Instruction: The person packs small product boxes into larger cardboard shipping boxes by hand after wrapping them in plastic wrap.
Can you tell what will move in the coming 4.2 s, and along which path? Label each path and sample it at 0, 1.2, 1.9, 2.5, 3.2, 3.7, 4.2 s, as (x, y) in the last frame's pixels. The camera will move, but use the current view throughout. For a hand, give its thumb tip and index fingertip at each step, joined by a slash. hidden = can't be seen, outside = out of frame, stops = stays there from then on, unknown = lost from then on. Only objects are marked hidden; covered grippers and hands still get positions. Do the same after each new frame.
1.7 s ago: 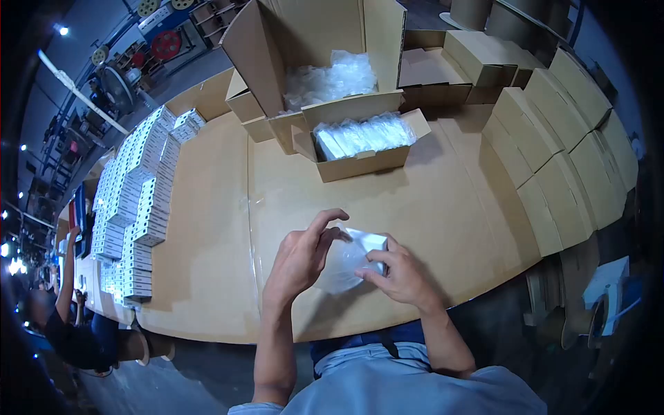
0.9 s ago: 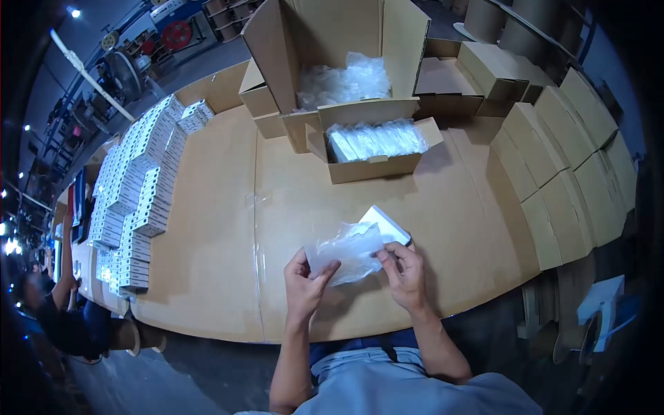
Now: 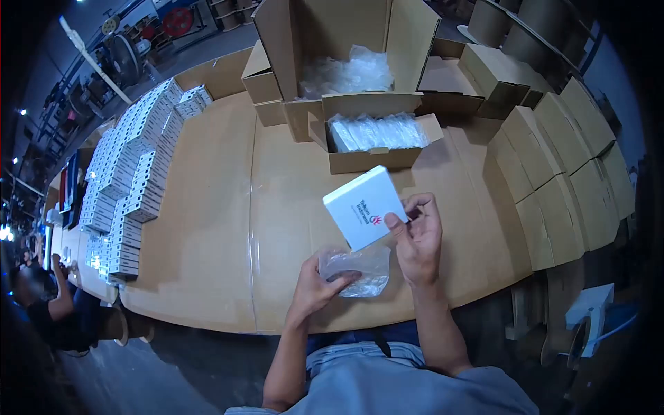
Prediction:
small white product box: (365, 209) (334, 229) (339, 223) (344, 249) stops
clear plastic bag: (356, 272) (341, 260) (343, 250) (345, 254) (342, 246) (344, 249) (344, 243)
left hand: (357, 276)/(349, 258) (314, 246)/(328, 244) (306, 240)/(321, 224) (307, 247)/(305, 210) (305, 243)/(307, 215) (327, 250)/(330, 236) (315, 240)/(327, 243)
right hand: (387, 215)/(405, 209) (374, 247)/(371, 225) (366, 236)/(366, 228) (372, 240)/(373, 235) (367, 246)/(368, 226) (354, 253)/(354, 237) (379, 235)/(375, 230)

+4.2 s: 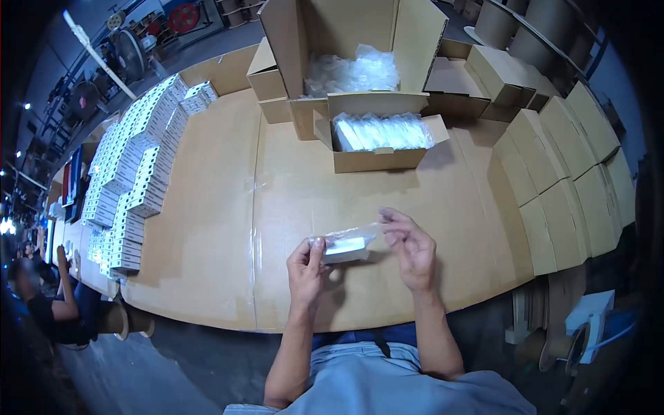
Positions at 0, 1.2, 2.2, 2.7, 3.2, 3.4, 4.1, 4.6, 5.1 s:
small white product box: (343, 249) (336, 226) (338, 127) (351, 127) (353, 130) (338, 136) hidden hidden hidden
clear plastic bag: (347, 243) (339, 228) (338, 127) (351, 127) (353, 130) (338, 136) hidden hidden hidden
small white product box: hidden hidden (114, 266) (116, 268) (135, 279) (143, 285) (377, 171) (412, 161) (416, 125)
left hand: (318, 239)/(329, 243) (303, 251)/(292, 224) (161, 272)/(151, 264) (125, 272)/(110, 264) (135, 285)/(131, 291) (143, 297)/(136, 301) (319, 108)/(316, 113) (336, 84)/(339, 80) (332, 76)/(336, 56)
right hand: (382, 236)/(379, 230) (366, 233)/(362, 219) (347, 132)/(348, 118) (340, 157)/(344, 135) (345, 168)/(346, 142) (337, 172)/(339, 142) (383, 189)/(374, 178) (411, 193)/(407, 174) (408, 157)/(408, 136)

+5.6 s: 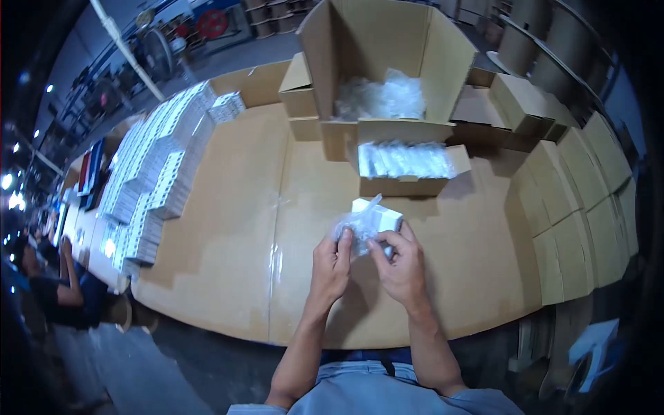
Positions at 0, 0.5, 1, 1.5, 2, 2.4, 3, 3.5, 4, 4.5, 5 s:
small white product box: (378, 220) (378, 254) (385, 244) (387, 258) (393, 258) (395, 251) (398, 250) (430, 232) (389, 251) (394, 263) (376, 263)
clear plastic bag: (358, 226) (352, 266) (367, 269) (366, 272) (367, 268) (359, 265) (364, 264) (368, 284) (367, 287) (369, 292) (370, 292)
left hand: (348, 231)/(353, 237) (337, 248)/(342, 252) (349, 269)/(341, 254) (348, 255)/(345, 254) (369, 238)/(361, 250) (295, 214)/(308, 216) (362, 285)/(344, 253) (366, 292)/(357, 273) (367, 293)/(356, 273) (368, 299)/(361, 277) (370, 298)/(363, 275)
right hand: (370, 244)/(375, 240) (366, 276)/(373, 263) (380, 261)/(383, 260) (384, 274)/(389, 271) (383, 278)/(392, 273) (385, 270)/(392, 270) (389, 271)/(393, 272) (441, 248)/(458, 224) (399, 267)/(420, 254) (411, 267)/(426, 251) (392, 258)/(399, 245)

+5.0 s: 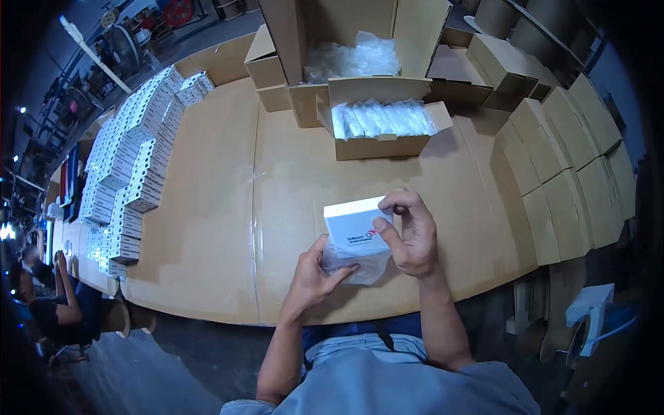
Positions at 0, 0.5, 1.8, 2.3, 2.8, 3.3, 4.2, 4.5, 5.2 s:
small white product box: (359, 227) (340, 229) (348, 235) (354, 236) (352, 239) (351, 240) (348, 112) stops
clear plastic bag: (356, 259) (345, 259) (348, 237) (354, 236) (353, 233) (351, 241) (347, 109) stops
long cardboard box with lid: (382, 128) (382, 128) (382, 128) (382, 128) (382, 128) (382, 128) (373, 122) (371, 120) (376, 117)
left hand: (357, 266)/(347, 242) (322, 240)/(332, 233) (309, 230)/(328, 214) (335, 232)/(342, 226) (321, 224)/(336, 227) (344, 246)/(342, 231) (328, 125)/(324, 132) (329, 127)/(325, 132) (330, 115)/(321, 112)
right hand: (375, 220)/(382, 205) (376, 231)/(376, 211) (365, 245)/(366, 223) (364, 240)/(365, 227) (365, 253)/(360, 234) (369, 244)/(368, 223) (356, 130)/(362, 116) (347, 136)/(349, 120) (341, 141)/(344, 110)

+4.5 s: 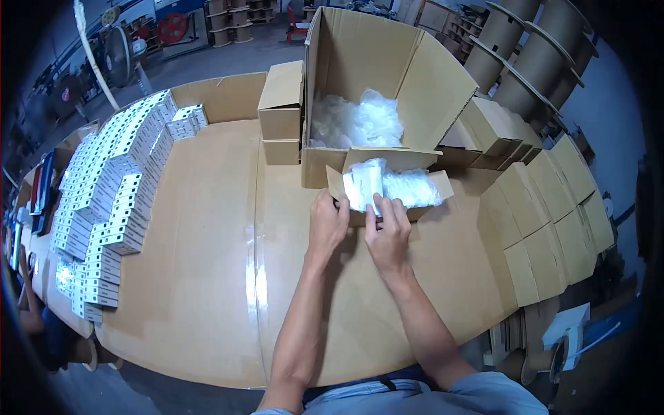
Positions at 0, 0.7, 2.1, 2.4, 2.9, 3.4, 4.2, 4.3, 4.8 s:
long cardboard box with lid: (388, 192) (393, 190) (386, 282) (382, 283) (392, 283) (387, 282) (386, 285) (387, 285) (393, 288)
left hand: (346, 196)/(339, 199) (348, 183)/(335, 177) (331, 254)/(312, 260) (315, 237)/(329, 240) (371, 325)/(326, 263) (376, 303)/(318, 256) (382, 297)/(332, 261) (381, 305)/(338, 272) (367, 306)/(345, 298)
right hand: (369, 209)/(374, 195) (359, 212)/(365, 182) (444, 255)/(433, 258) (446, 262)/(433, 259) (409, 306)/(426, 252) (399, 303)/(424, 258) (396, 299)/(423, 249) (393, 291)/(419, 254) (399, 317)/(414, 303)

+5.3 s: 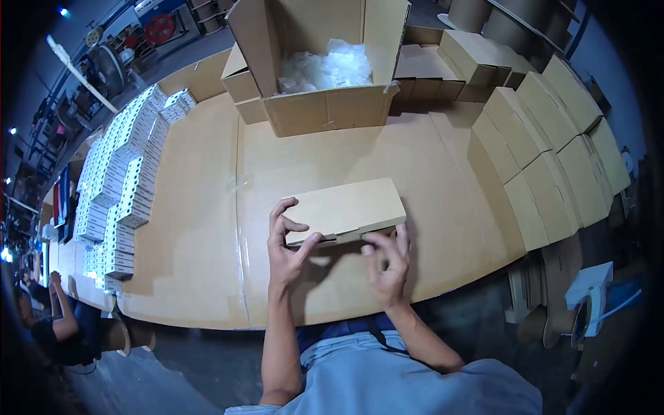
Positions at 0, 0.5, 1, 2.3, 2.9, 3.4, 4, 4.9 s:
long cardboard box with lid: (344, 211) (343, 212) (342, 214) (342, 214) (358, 218) (398, 244) (616, 224) (614, 163)
left hand: (320, 237)/(303, 231) (312, 235)/(303, 233) (311, 234)/(307, 235) (341, 243)/(325, 236) (342, 241)/(339, 208) (350, 253)/(350, 226) (594, 198)/(598, 168) (606, 152)/(609, 125)
right hand: (368, 248)/(369, 237) (395, 225)/(400, 215) (395, 230)/(399, 229) (352, 246)/(362, 239) (355, 242)/(356, 207) (416, 282)/(442, 244) (607, 267)/(626, 265) (622, 184)/(632, 187)

